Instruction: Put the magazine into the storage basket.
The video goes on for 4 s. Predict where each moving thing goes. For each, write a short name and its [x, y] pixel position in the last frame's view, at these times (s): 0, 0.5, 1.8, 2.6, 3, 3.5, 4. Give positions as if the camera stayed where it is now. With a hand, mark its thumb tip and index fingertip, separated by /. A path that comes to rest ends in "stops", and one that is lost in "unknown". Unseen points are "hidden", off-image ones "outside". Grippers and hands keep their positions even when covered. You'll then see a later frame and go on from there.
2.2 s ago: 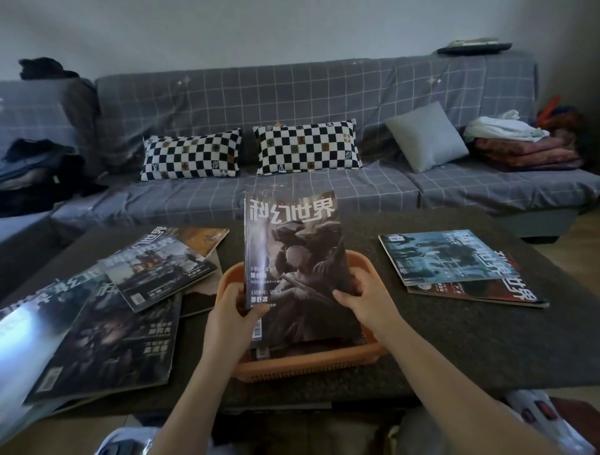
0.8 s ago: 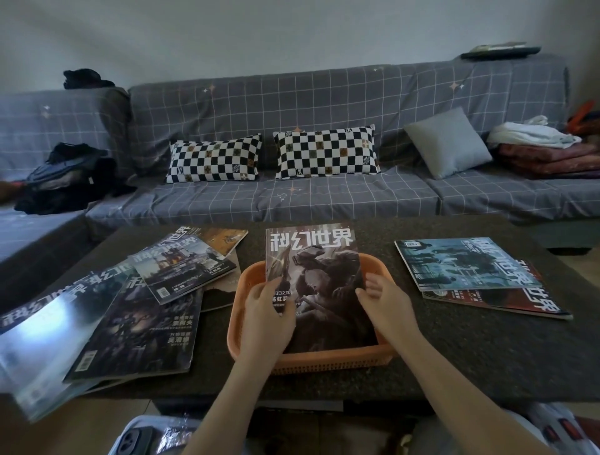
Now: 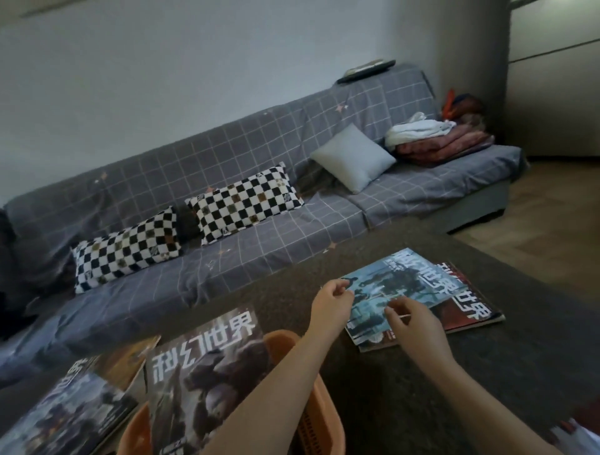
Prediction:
teal magazine with robot cover: [392, 294] [393, 296] [325, 355] [223, 407] [225, 414] [220, 419] [217, 385]
left hand: [349, 288]/[348, 280] [364, 282]/[346, 272] [269, 367]/[250, 362] [171, 442]/[163, 429] [165, 453]/[168, 431] outside [170, 438]/[154, 409]
right hand: [384, 307]/[386, 298] [395, 310]/[406, 297] [389, 344]/[381, 339] [267, 373]/[267, 362] [270, 387]/[270, 363] [264, 389]/[265, 373] [268, 385]/[281, 351]

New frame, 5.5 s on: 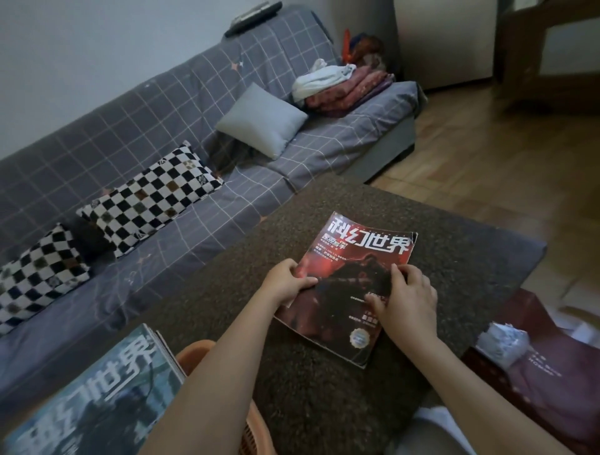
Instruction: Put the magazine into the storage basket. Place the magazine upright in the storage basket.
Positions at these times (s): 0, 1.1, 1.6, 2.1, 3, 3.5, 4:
red magazine with dark figure cover: [347, 286] [141, 394] [165, 432] [165, 436] [132, 396] stops
orange plastic storage basket: [211, 403] [211, 403] [211, 403] [211, 403] [205, 450] [193, 397] [186, 408]
left hand: [318, 278]/[302, 273] outside outside outside outside outside outside
right hand: [367, 290]/[396, 259] [150, 410]/[150, 410] [175, 426]/[179, 394] [178, 423]/[178, 405] outside/[188, 409] [172, 398]/[192, 353] outside

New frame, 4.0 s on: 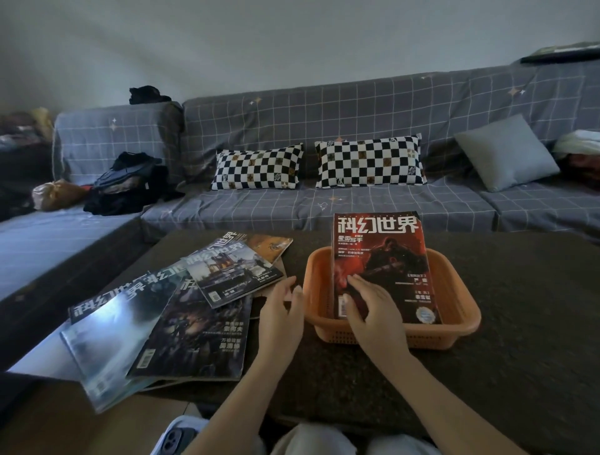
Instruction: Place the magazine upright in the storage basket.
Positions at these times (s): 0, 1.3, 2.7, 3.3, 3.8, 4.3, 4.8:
lavender magazine with rocket cover: [232, 271] [225, 266] [381, 262] [383, 268] [381, 269] [381, 268] [389, 269]
left hand: [297, 286]/[293, 275] [209, 291]/[204, 291] [347, 283]/[333, 268] [340, 279]/[335, 272] [339, 279]/[335, 271] [344, 286]/[337, 270] [254, 307]/[250, 289]
right hand: [345, 293]/[349, 273] [243, 287]/[251, 275] [423, 273]/[426, 261] [427, 282]/[423, 289] [423, 284]/[426, 294] [413, 285]/[425, 265] [294, 305]/[294, 288]

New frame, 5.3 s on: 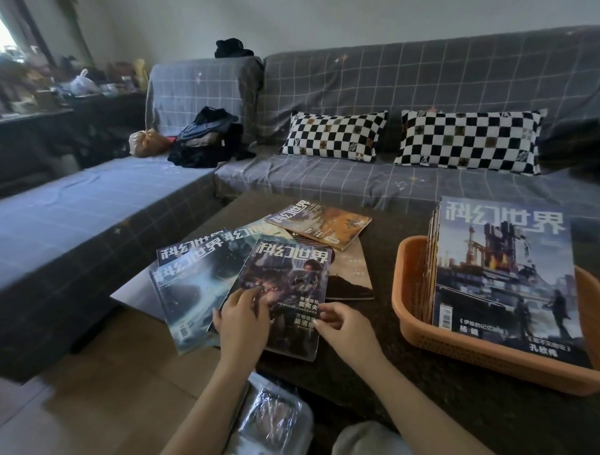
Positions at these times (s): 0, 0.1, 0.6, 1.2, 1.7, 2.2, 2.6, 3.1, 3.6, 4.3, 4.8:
dark magazine with armored soldiers cover: [279, 296] [281, 297] [300, 313] [395, 263] [501, 264] [489, 277] [484, 275] [490, 271] stops
dark magazine with blue light beam cover: [197, 296] [197, 296] [197, 296] [197, 296] [197, 296] [197, 296] [197, 296] [197, 296] [197, 296] [207, 290] [217, 288]
left hand: [261, 296]/[258, 290] [252, 294]/[245, 291] [266, 309]/[266, 311] [340, 261]/[353, 267] [465, 260]/[458, 246] [448, 274]/[441, 262] [438, 276]/[427, 261] [429, 264]/[422, 252] [287, 278]/[284, 273] [207, 314]/[178, 309] [192, 322]/[186, 313]
right hand: [313, 320]/[316, 302] [313, 321]/[318, 303] [336, 330]/[344, 318] [466, 283]/[468, 266] [567, 285]/[575, 267] [556, 308]/[566, 302] [552, 311]/[558, 316] [494, 281]/[504, 254] [315, 290]/[313, 273] [249, 286]/[264, 279] [266, 302]/[281, 302]

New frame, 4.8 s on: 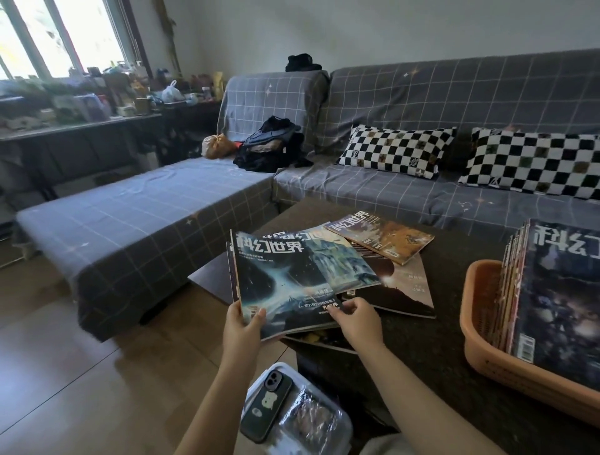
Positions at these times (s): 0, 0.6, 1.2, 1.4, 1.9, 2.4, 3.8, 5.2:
dark magazine with blue light beam cover: [286, 283] [417, 253] outside outside [595, 316] outside [595, 291] outside
left hand: [262, 310]/[257, 301] [374, 288]/[370, 270] [537, 301]/[534, 285] [547, 319]/[530, 283] [543, 307]/[522, 308] [583, 298]/[537, 274] [596, 263]/[530, 230] [557, 301]/[513, 265]
right hand: [328, 303]/[341, 306] [481, 288]/[478, 280] outside outside outside outside outside outside

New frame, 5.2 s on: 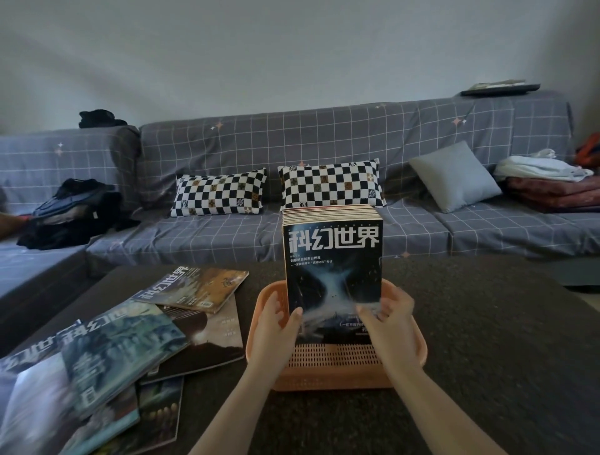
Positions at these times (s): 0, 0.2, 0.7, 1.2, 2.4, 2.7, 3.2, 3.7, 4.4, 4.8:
orange and purple magazine with planet cover: [192, 287] [192, 287] [192, 287] [190, 287] [166, 267] [219, 254] [335, 261] [335, 284] stops
left hand: [301, 308]/[276, 287] [284, 314]/[274, 299] [206, 302]/[209, 303] [190, 301]/[194, 306] [101, 321]/[115, 294] [148, 329]/[158, 299] [288, 298]/[283, 284] [294, 309]/[292, 311] [294, 304]/[293, 307] [293, 301]/[299, 307]
right hand: [356, 308]/[387, 283] [322, 317]/[329, 301] [225, 297]/[227, 287] [207, 293]/[219, 290] [201, 284]/[209, 272] [268, 270]/[265, 256] [371, 289]/[373, 266] [375, 299]/[379, 275] [375, 300]/[379, 276] [369, 302]/[375, 277]

